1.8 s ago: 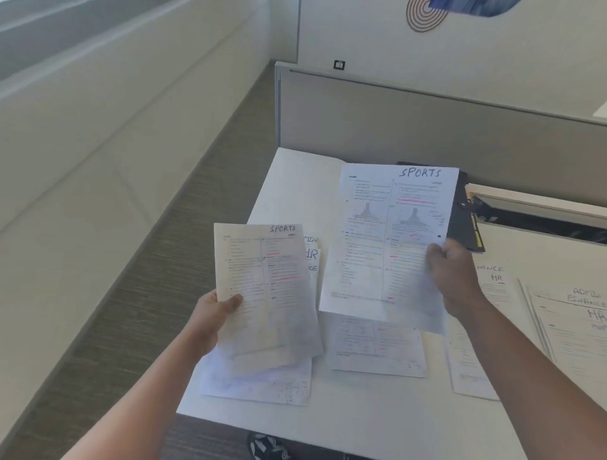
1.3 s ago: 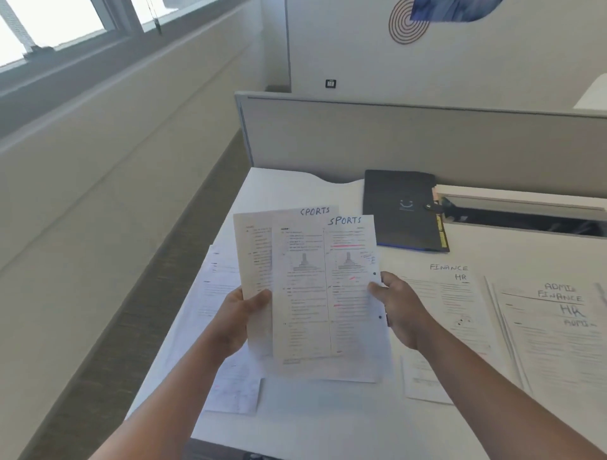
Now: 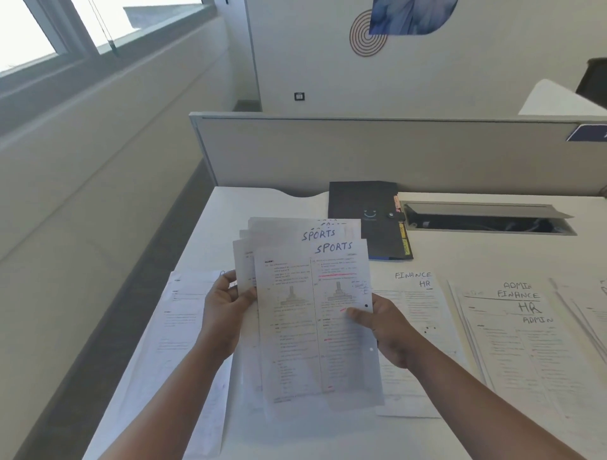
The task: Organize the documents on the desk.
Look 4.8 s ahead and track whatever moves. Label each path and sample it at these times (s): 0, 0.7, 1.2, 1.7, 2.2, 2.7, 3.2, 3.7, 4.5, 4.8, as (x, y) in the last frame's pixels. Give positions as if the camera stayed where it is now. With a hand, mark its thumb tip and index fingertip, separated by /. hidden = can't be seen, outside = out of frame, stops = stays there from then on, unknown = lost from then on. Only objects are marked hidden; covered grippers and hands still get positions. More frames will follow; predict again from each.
stack of papers labeled SPORTS: (311, 321) (306, 318) (307, 317) (321, 320) (323, 322) (329, 320) (329, 319) (357, 307) (464, 317) (468, 309)
left hand: (258, 290)/(251, 276) (255, 283)/(262, 279) (263, 291)/(260, 282) (272, 290)/(273, 277) (266, 294)/(271, 280) (271, 299)/(274, 290) (277, 284)/(276, 280) (314, 289)/(312, 278) (394, 279)/(413, 280) (394, 289)/(410, 277)
right hand: (347, 311)/(339, 298) (346, 313)/(341, 302) (348, 316)/(342, 303) (356, 324)/(351, 307) (357, 327)/(353, 310) (362, 328)/(358, 311) (368, 328)/(363, 311) (396, 319)/(392, 302) (494, 324)/(487, 306) (500, 319)/(501, 305)

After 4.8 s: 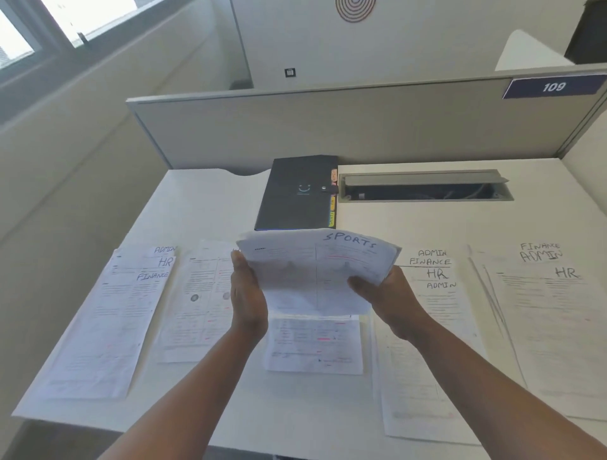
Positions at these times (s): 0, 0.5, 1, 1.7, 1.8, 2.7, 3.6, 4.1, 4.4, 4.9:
stack of papers labeled SPORTS: (315, 271) (313, 284) (312, 289) (300, 269) (290, 262) (328, 287) (332, 292) (335, 294) (336, 294) (330, 274)
left hand: (236, 253)/(267, 243) (247, 277)/(273, 271) (242, 287)/(272, 278) (276, 294)/(277, 283) (275, 291)/(273, 276) (261, 281)/(259, 264) (271, 316)/(281, 306) (289, 316)/(289, 305) (273, 288)/(277, 283) (297, 295)/(295, 282)
right hand: (351, 280)/(345, 267) (350, 298)/(338, 289) (351, 311)/(338, 302) (359, 300)/(355, 289) (363, 305)/(358, 292) (385, 293)/(379, 279) (378, 314)/(378, 305) (380, 316)/(375, 309) (388, 297)/(381, 293) (370, 303)/(367, 286)

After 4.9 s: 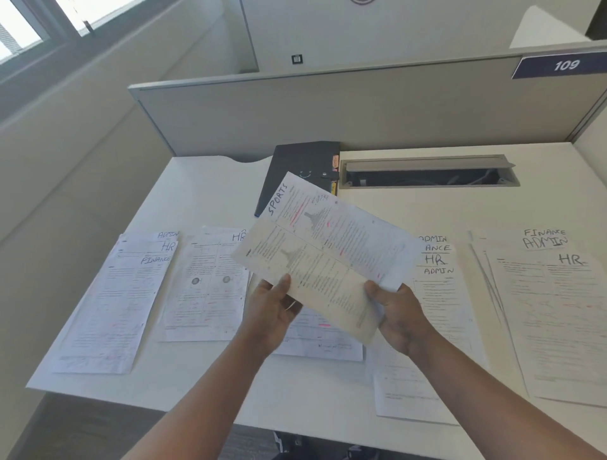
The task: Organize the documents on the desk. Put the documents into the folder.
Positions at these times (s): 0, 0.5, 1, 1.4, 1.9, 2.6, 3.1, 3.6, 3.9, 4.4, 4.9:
stack of papers labeled SPORTS: (324, 256) (295, 242) (314, 259) (315, 269) (315, 269) (303, 272) (301, 256) (312, 255) (329, 243) (341, 197) (338, 191)
left hand: (291, 277)/(289, 263) (269, 259)/(271, 250) (274, 266)/(280, 258) (275, 281)/(284, 266) (287, 280)/(286, 267) (272, 269)/(273, 259) (265, 287)/(275, 280) (272, 287)/(281, 282) (286, 273)/(295, 269) (305, 201)/(310, 194) (303, 160)/(303, 149)
right hand: (364, 286)/(361, 269) (369, 266)/(372, 247) (351, 274)/(341, 267) (353, 290)/(339, 284) (352, 293)/(341, 291) (333, 278)/(325, 273) (327, 267)/(323, 257) (336, 266)/(334, 257) (350, 257)/(348, 249) (362, 213)/(358, 209) (361, 199)/(357, 197)

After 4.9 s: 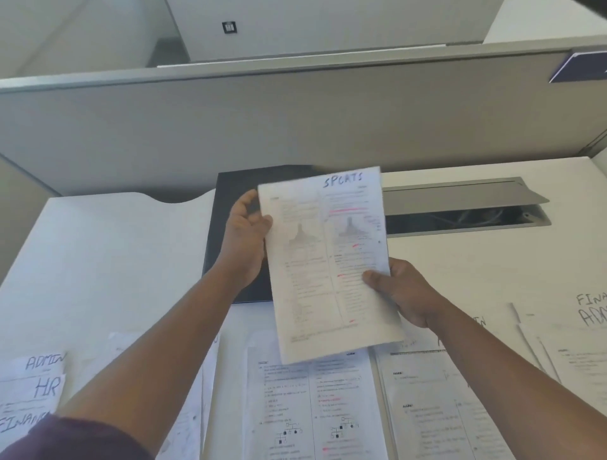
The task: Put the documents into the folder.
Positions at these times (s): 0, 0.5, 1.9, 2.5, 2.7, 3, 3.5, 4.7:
stack of papers labeled SPORTS: (328, 266) (377, 214) (369, 215) (372, 214) (373, 213) (377, 212) (372, 197) (319, 214)
black expanding folder with smiley face: (245, 228) (245, 228) (260, 235) (260, 234) (260, 235) (258, 236) (257, 233) (249, 233)
left hand: (268, 220)/(266, 199) (289, 271)/(291, 261) (311, 245)/(304, 227) (301, 296)/(290, 251) (286, 280)/(283, 253) (257, 255)/(269, 270) (226, 253)/(232, 261) (224, 260)/(234, 258)
right hand: (364, 274)/(355, 267) (389, 245)/(387, 233) (382, 243)/(379, 230) (383, 242)/(381, 227) (384, 242)/(381, 226) (385, 243)/(385, 225) (404, 213)/(395, 209) (353, 229)/(350, 235)

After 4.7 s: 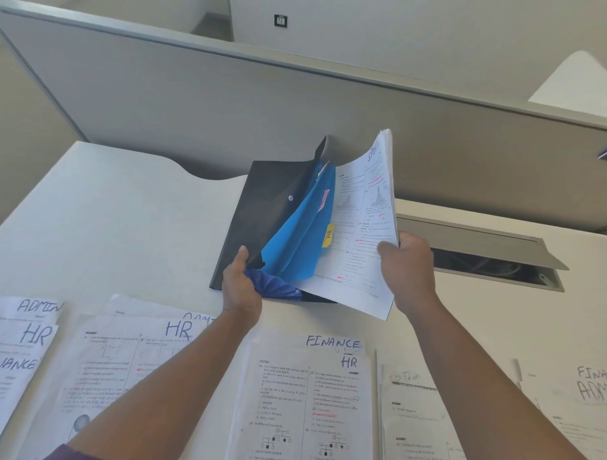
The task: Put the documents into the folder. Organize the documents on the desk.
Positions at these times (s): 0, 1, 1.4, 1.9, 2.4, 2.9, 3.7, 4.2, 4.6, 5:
stack of papers labeled SPORTS: (356, 228) (339, 231) hidden hidden hidden hidden hidden hidden hidden hidden
left hand: (248, 249)/(259, 249) (262, 250)/(265, 267) (263, 249)/(264, 266) (268, 250)/(269, 268) (314, 287)/(308, 267) (312, 324)/(311, 285) outside outside outside outside
right hand: (387, 251)/(381, 256) (324, 244)/(325, 242) (322, 246)/(313, 244) (320, 244)/(317, 233) (341, 247)/(344, 237) (350, 306)/(352, 283) outside outside outside outside

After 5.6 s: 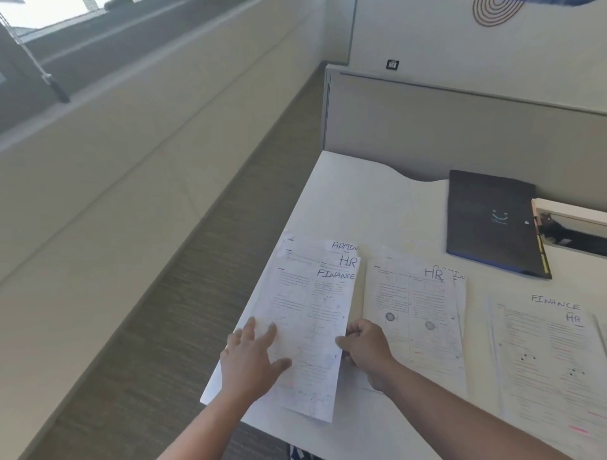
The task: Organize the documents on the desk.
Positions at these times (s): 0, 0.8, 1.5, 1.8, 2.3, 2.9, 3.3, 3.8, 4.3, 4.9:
white sheet labeled FINANCE: (299, 340) (334, 332) (424, 369) (484, 403) (525, 412) (568, 399) (546, 381) (534, 383) (531, 380) (593, 363)
FINANCE sheet with U-shaped diagrams: (547, 303) (547, 303) (547, 303) (547, 303) (547, 303) (547, 303) (527, 361) (566, 385) (604, 313) outside
left hand: (291, 353)/(271, 317) (294, 343)/(267, 322) (412, 362)/(385, 332) (543, 426)/(510, 414) (571, 403)/(579, 415) (534, 376)/(495, 321) (543, 380)/(504, 346) (569, 363)/(562, 374) outside outside
right hand: (341, 343)/(343, 339) (393, 342)/(390, 345) (527, 415)/(514, 420) outside outside outside outside outside outside outside

